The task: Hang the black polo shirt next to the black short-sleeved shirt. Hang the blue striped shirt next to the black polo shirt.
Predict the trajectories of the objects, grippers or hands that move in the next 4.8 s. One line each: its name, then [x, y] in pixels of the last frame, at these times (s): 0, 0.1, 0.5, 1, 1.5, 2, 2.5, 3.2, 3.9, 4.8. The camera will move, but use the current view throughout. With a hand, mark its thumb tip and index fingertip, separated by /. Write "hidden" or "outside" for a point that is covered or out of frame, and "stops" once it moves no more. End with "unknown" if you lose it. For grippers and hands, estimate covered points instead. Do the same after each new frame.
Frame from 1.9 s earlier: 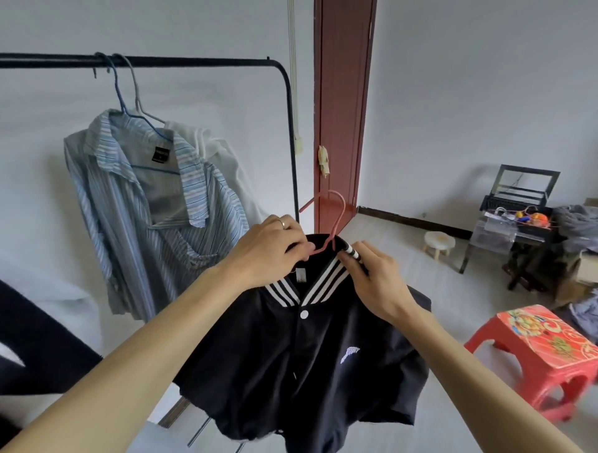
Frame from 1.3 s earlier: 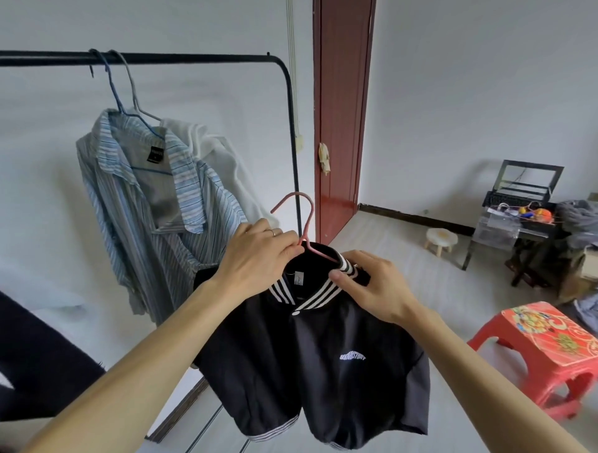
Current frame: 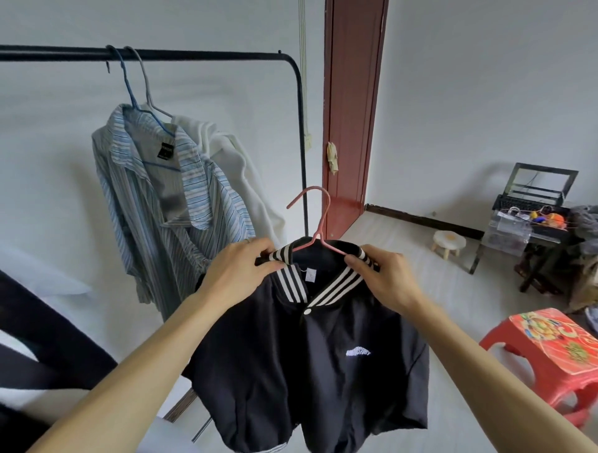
black polo shirt with striped collar on pink hanger: [308, 346] [307, 348] [284, 339] [218, 302] [102, 260] [61, 307] [37, 291] stops
blue striped shirt on blue hanger: [168, 210] [168, 210] [168, 210] [168, 210] [168, 210] [168, 210] [168, 210] [130, 197] [125, 177] [315, 382]
left hand: [284, 260]/[270, 262] [289, 255]/[274, 254] [257, 242]/[258, 235] [99, 190]/[89, 163] outside outside outside outside [17, 98]/outside [304, 283]/[286, 283]
right hand: [348, 256]/[358, 269] [340, 256]/[347, 265] [342, 260]/[336, 259] [216, 231]/[238, 240] outside/[18, 167] outside [121, 154]/[139, 128] [151, 135]/[164, 132] [175, 107]/[194, 129] [357, 263]/[357, 287]

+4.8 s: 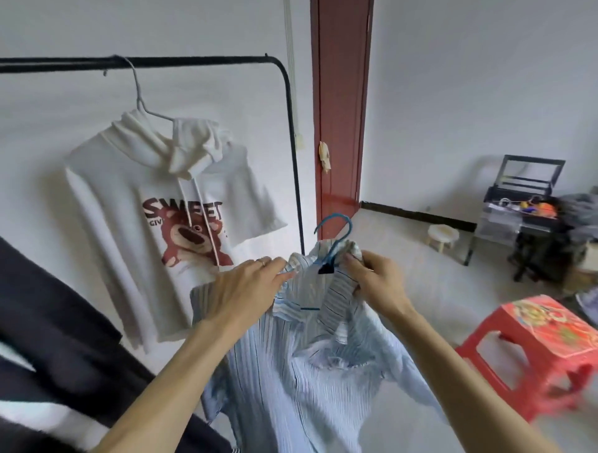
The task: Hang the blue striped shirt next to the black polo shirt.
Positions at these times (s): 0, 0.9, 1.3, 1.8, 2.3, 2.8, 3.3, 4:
blue striped shirt on blue hanger: [304, 364] [297, 354] [291, 346] [275, 345] [282, 364] [255, 359] [255, 357] [260, 341]
left hand: [292, 273]/[276, 275] [290, 268]/[276, 282] [287, 256]/[280, 257] [261, 262]/[263, 257] [276, 266]/[278, 266] [275, 233]/[273, 245] [261, 232]/[259, 233] [221, 246]/[218, 253]
right hand: [341, 253]/[342, 274] [324, 262]/[339, 271] [301, 254]/[318, 266] [310, 251]/[323, 274] [304, 255]/[319, 280] [301, 236]/[293, 248] [302, 264]/[308, 278] [305, 269]/[326, 287]

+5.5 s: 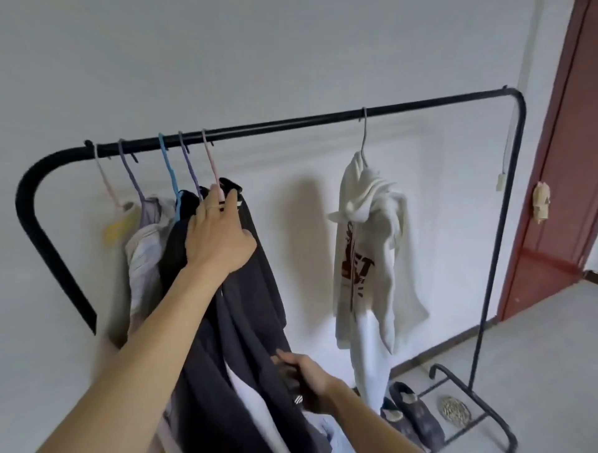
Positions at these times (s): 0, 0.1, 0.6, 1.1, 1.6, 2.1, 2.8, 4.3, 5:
blue striped shirt on blue hanger: [327, 434] [327, 434] [327, 434] [327, 434] [327, 434] outside outside hidden hidden
left hand: [240, 233]/[231, 190] [256, 245]/[253, 205] [322, 322]/[310, 308] [361, 446]/[355, 430] outside outside outside outside outside
right hand: [272, 357]/[269, 375] [283, 341]/[273, 353] [344, 343]/[336, 339] [381, 421]/[374, 417] outside outside outside outside outside

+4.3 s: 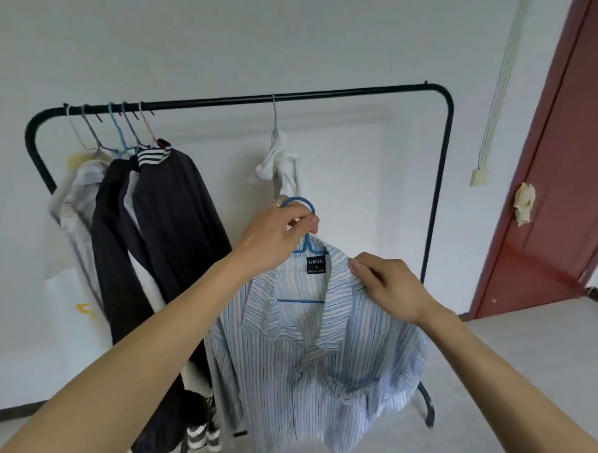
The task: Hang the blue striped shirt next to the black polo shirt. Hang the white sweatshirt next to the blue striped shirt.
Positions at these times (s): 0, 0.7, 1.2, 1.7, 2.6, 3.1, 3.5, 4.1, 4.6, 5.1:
blue striped shirt on blue hanger: [318, 350] [374, 372] [338, 331] [246, 244] [172, 212] [180, 224] [200, 225] stops
white hoodie with bear print on grey hanger: [282, 177] [282, 177] [282, 177] [282, 177] [282, 177] [282, 177] [282, 177] [282, 200] [301, 200] [325, 294]
left hand: [311, 215]/[314, 235] [352, 220]/[350, 241] [316, 204]/[315, 222] [178, 179]/[171, 154] [141, 184]/[132, 160] [143, 181]/[134, 158] [183, 168]/[181, 145] [210, 139]/[203, 104] [290, 130]/[281, 106] [323, 222]/[315, 227]
right hand: [352, 261]/[363, 282] [391, 267]/[404, 286] [360, 265]/[388, 284] [244, 185]/[246, 197] [176, 161]/[175, 172] [155, 183]/[164, 187] [234, 179]/[244, 163] [291, 159]/[302, 163] [341, 156]/[347, 159] [400, 255]/[394, 257]

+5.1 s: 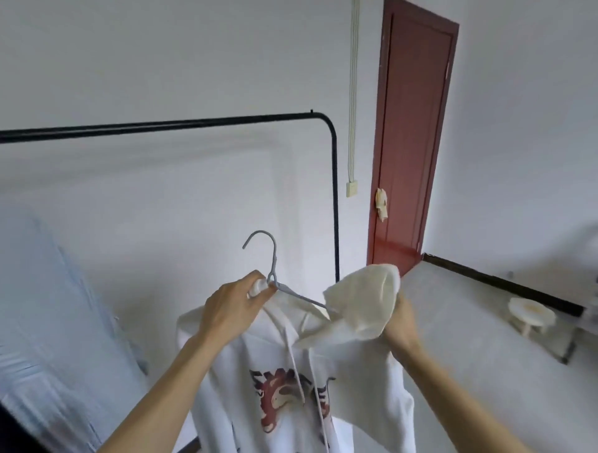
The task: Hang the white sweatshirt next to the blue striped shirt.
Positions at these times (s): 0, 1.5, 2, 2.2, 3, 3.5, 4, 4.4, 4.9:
white hoodie with bear print on grey hanger: [304, 374] [333, 392] [335, 393] [339, 390] [330, 381] [333, 380] [323, 385] [307, 408] [313, 402]
left hand: [276, 281]/[263, 289] [285, 287]/[269, 289] [285, 323]/[281, 321] [260, 341]/[266, 338] [227, 334]/[219, 339] [313, 295]/[295, 314] [282, 284]/[279, 302] [229, 313]/[241, 292] [277, 299]/[261, 321]
right hand: [370, 295]/[367, 300] [343, 268]/[343, 285] [372, 270]/[381, 310] [375, 268]/[386, 307] [385, 269]/[379, 296] [360, 269]/[368, 305] [356, 282]/[364, 299] [330, 292]/[345, 322] [332, 269]/[349, 304]

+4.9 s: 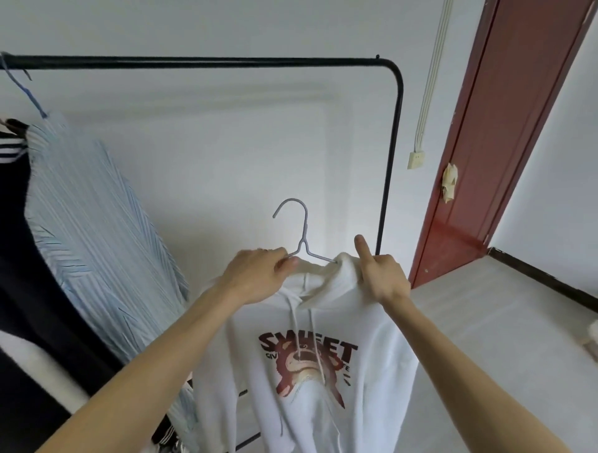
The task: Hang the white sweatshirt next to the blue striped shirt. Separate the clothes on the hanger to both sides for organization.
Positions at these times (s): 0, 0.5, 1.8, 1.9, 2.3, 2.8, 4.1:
black polo shirt with striped collar on pink hanger: [37, 299] [37, 299] [37, 299] [37, 299] [37, 299] [37, 299] [44, 215]
blue striped shirt on blue hanger: [103, 262] [103, 262] [103, 262] [103, 262] [103, 262] [103, 262] [185, 217]
white hoodie with bear print on grey hanger: [308, 360] [288, 312] [81, 224] [83, 227] [91, 221] [9, 184] [103, 203]
black garment on light blue hanger: hidden outside outside outside outside outside [14, 284]
black and white short-sleeved shirt on purple hanger: [37, 374] [37, 374] [37, 374] [37, 374] [37, 374] [37, 374] [32, 217]
left hand: [293, 255]/[275, 273] [242, 211]/[242, 220] [2, 169]/[2, 144] outside [39, 169]/[32, 147] outside outside
right hand: [358, 236]/[369, 276] [297, 236]/[321, 252] [67, 175]/[91, 182] [70, 175]/[93, 184] [70, 170]/[96, 181] outside outside

